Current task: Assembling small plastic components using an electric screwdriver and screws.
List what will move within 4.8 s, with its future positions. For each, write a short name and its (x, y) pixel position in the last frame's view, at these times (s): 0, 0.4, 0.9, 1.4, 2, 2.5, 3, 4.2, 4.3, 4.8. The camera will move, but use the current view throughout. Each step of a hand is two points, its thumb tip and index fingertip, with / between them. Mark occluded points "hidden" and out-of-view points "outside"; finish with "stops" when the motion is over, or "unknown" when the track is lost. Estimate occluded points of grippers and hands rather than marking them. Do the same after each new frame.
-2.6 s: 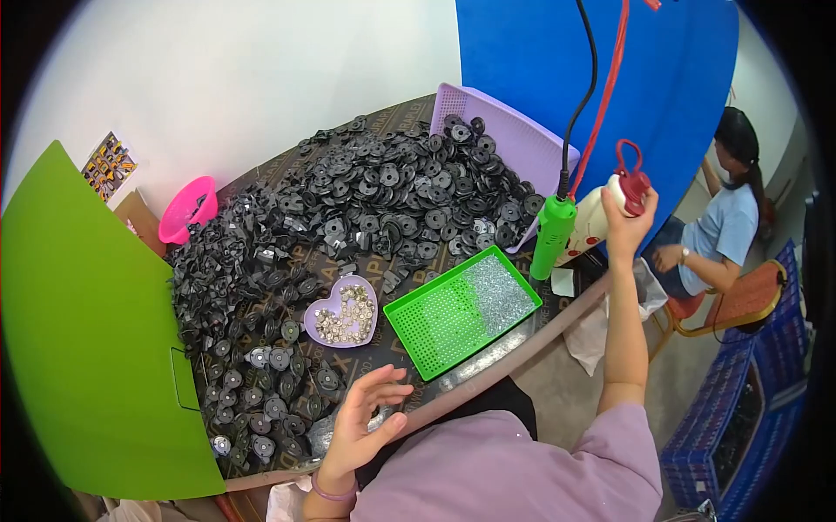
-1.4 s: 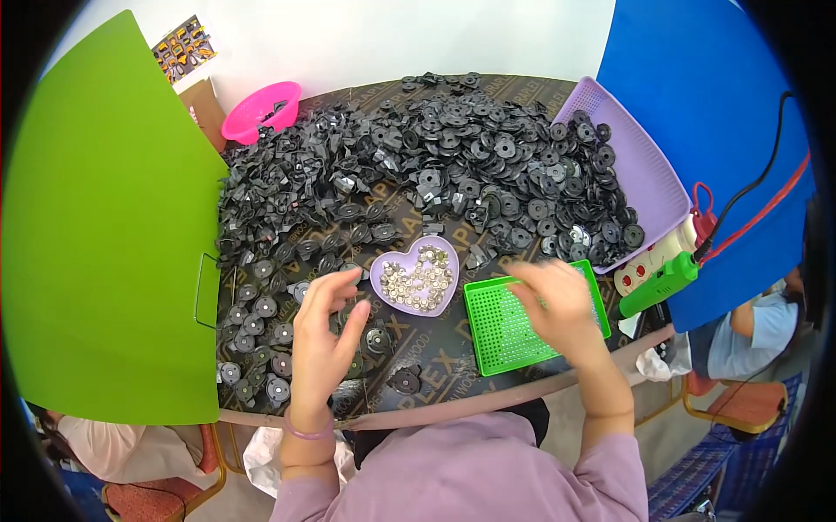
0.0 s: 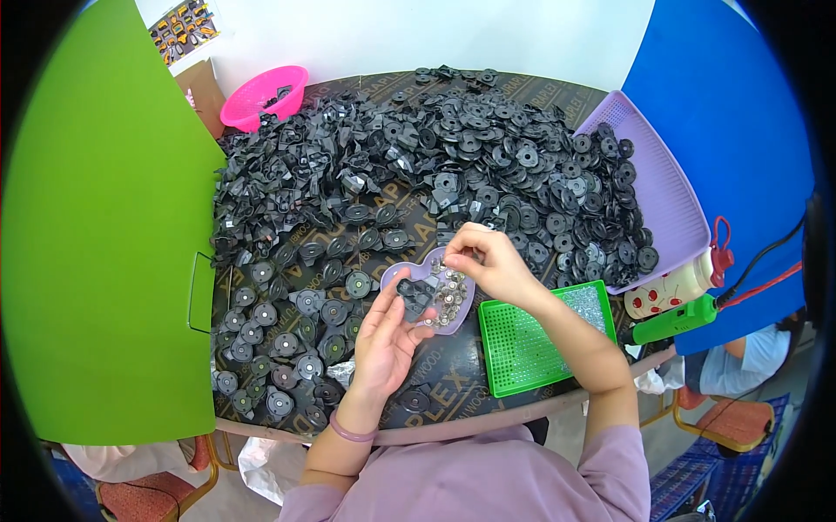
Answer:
black plastic base: (415, 296) (423, 302) (427, 299) (428, 302) (431, 302) (434, 301) (433, 305) (441, 308) stops
black plastic disc: hidden hidden hidden hidden hidden hidden hidden (466, 288) (462, 298) (473, 333)
left hand: (396, 299)/(404, 271) (412, 305)/(419, 278) (412, 305)/(420, 280) (415, 307)/(423, 281) (416, 308)/(424, 282) (414, 308)/(422, 282) (412, 307)/(422, 281) (416, 307)/(432, 286) stops
right hand: (447, 270)/(448, 267) (432, 303)/(435, 292) (429, 297)/(433, 282) (446, 308)/(439, 300) (443, 303)/(445, 292) (438, 304)/(439, 293) (461, 274)/(459, 258) (472, 266)/(466, 261) (467, 277)/(461, 274) (467, 323)/(466, 317)

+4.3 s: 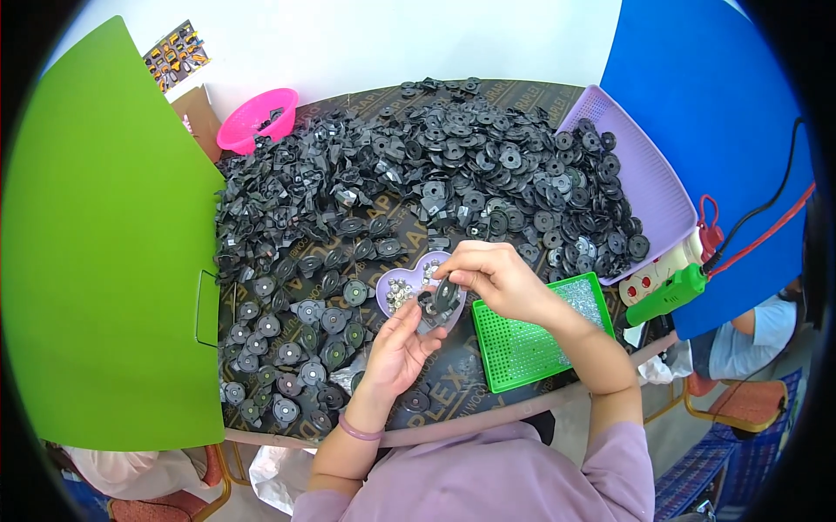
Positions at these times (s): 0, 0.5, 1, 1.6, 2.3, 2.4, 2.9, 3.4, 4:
black plastic base: (432, 311) (432, 314) (439, 314) (436, 319) (443, 319) (448, 316) (438, 342) (430, 364) (430, 364)
black plastic disc: (445, 295) (459, 328) (444, 309) (439, 315) (445, 316) (450, 313) (439, 340) (430, 362) (430, 362)
left hand: (410, 311)/(425, 292) (411, 311)/(426, 295) (411, 312)/(428, 295) (408, 312)/(430, 297) (417, 312)/(441, 300) (398, 305)/(410, 286) (274, 371)/(247, 356) (319, 359)/(297, 351) (370, 322)/(376, 289)
right hand: (452, 277)/(447, 275) (455, 320)/(455, 316) (445, 290)/(440, 284) (430, 300)/(430, 294) (464, 340)/(452, 318) (469, 336)/(457, 313) (451, 366)/(439, 358) (446, 234)/(432, 222) (404, 323)/(408, 316)

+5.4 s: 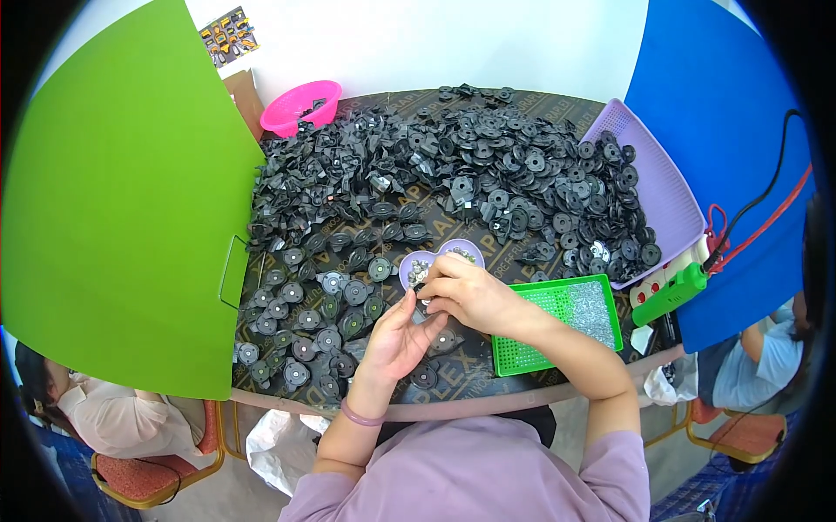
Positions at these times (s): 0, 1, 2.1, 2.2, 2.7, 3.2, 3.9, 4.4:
black plastic base: (421, 305) (428, 306) (449, 326) (450, 329) (445, 329) (442, 327) (445, 332) (445, 335)
black plastic disc: hidden hidden (457, 318) (453, 323) (445, 325) (443, 322) (446, 326) (446, 331)
left hand: (404, 290)/(428, 283) (405, 297)/(430, 287) (421, 306)/(456, 297) (426, 308)/(458, 300) (431, 310)/(455, 298) (424, 311)/(452, 298) (419, 325)/(445, 300) (426, 325)/(451, 306)
right hand: (434, 307)/(424, 293) (548, 261)/(544, 240) (484, 322)/(473, 313) (478, 328)/(468, 315) (477, 334)/(451, 307) (479, 337)/(455, 312) (467, 351)/(466, 331) (467, 356)/(468, 346)

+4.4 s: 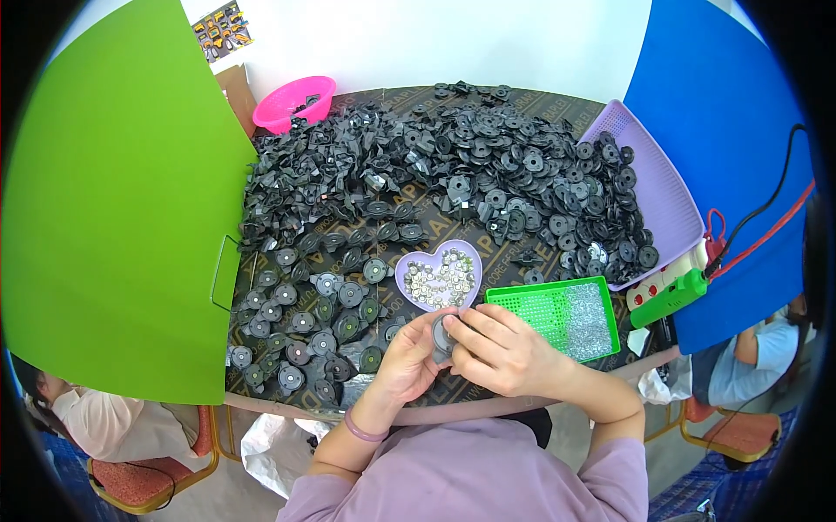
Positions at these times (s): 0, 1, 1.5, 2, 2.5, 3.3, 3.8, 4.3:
black plastic base: (443, 338) (431, 224) stops
black plastic disc: (444, 334) (431, 223) stops
black plastic base: hidden hidden (479, 208) (410, 315) (389, 318) (371, 313) stops
left hand: (424, 329)/(450, 308) (401, 325)/(400, 308) (404, 313)/(413, 292) (383, 303)/(411, 285) (370, 306)/(382, 284) (351, 301)/(368, 282) (353, 301)/(375, 281) (347, 303)/(361, 288)
right hand: (466, 360)/(468, 351) (466, 215)/(464, 196) (491, 205)/(494, 202) (474, 257)/(474, 251) (448, 261)/(446, 259) (441, 258)/(443, 251) (442, 245)/(452, 248) (455, 247)/(457, 243)

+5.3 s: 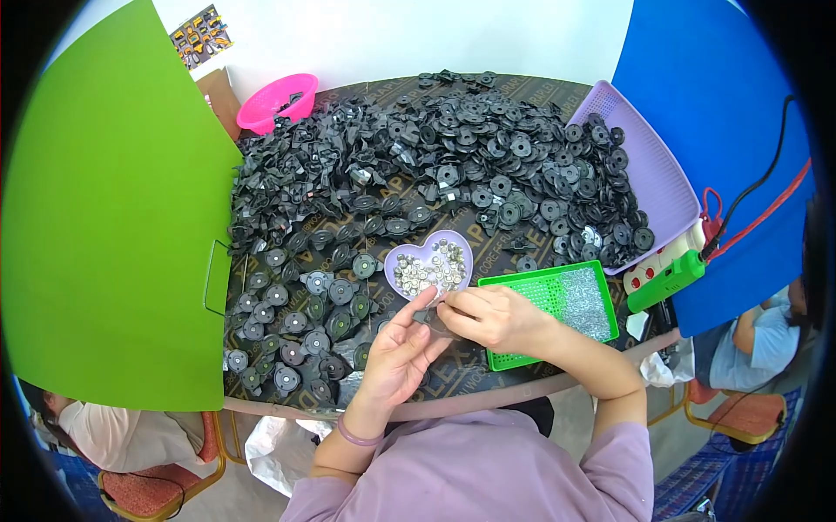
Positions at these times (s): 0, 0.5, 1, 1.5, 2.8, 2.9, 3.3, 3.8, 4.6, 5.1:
black plastic disc: hidden hidden hidden hidden (453, 297) (449, 315) (454, 328) (451, 314) stops
right hand: (460, 323)/(451, 311) (469, 323)/(458, 312) (515, 216)/(512, 203) (520, 229)/(522, 222) (481, 301)/(464, 286) (469, 331)/(457, 309) (454, 354)/(452, 317) (454, 339)/(457, 291) (461, 334)/(459, 295) (459, 348)/(453, 322)

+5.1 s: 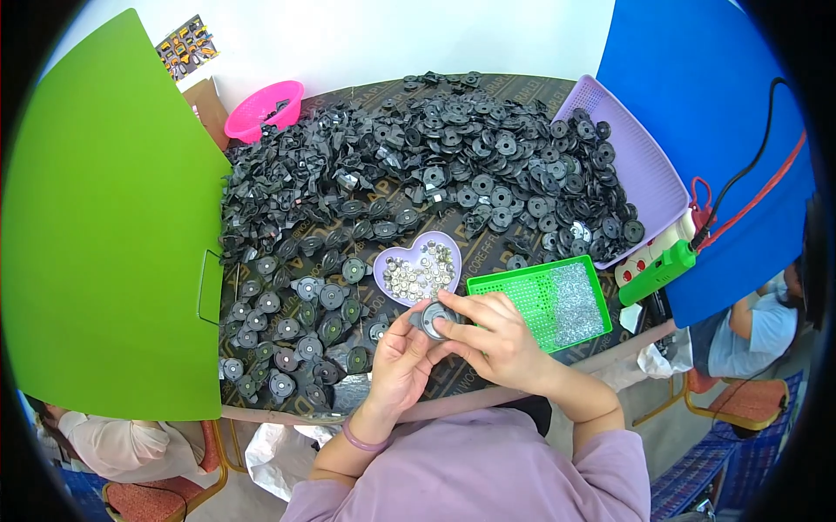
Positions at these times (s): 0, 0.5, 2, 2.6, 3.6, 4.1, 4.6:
green electric screwdriver: (658, 273) (658, 273) (606, 309) (601, 310) (576, 305) (614, 350) (590, 346)
black plastic base: (435, 321) (439, 355) (469, 358) stops
black plastic disc: (439, 320) (441, 354) (470, 357) stops
left hand: (422, 334)/(427, 301) (441, 351)/(447, 325) (472, 353)/(472, 337) stops
right hand: (452, 348)/(444, 322) (636, 302)/(684, 290) (540, 340)/(560, 288) (537, 318)/(559, 286) (517, 308)/(539, 288) (557, 346)/(576, 309) (516, 349)/(537, 321)

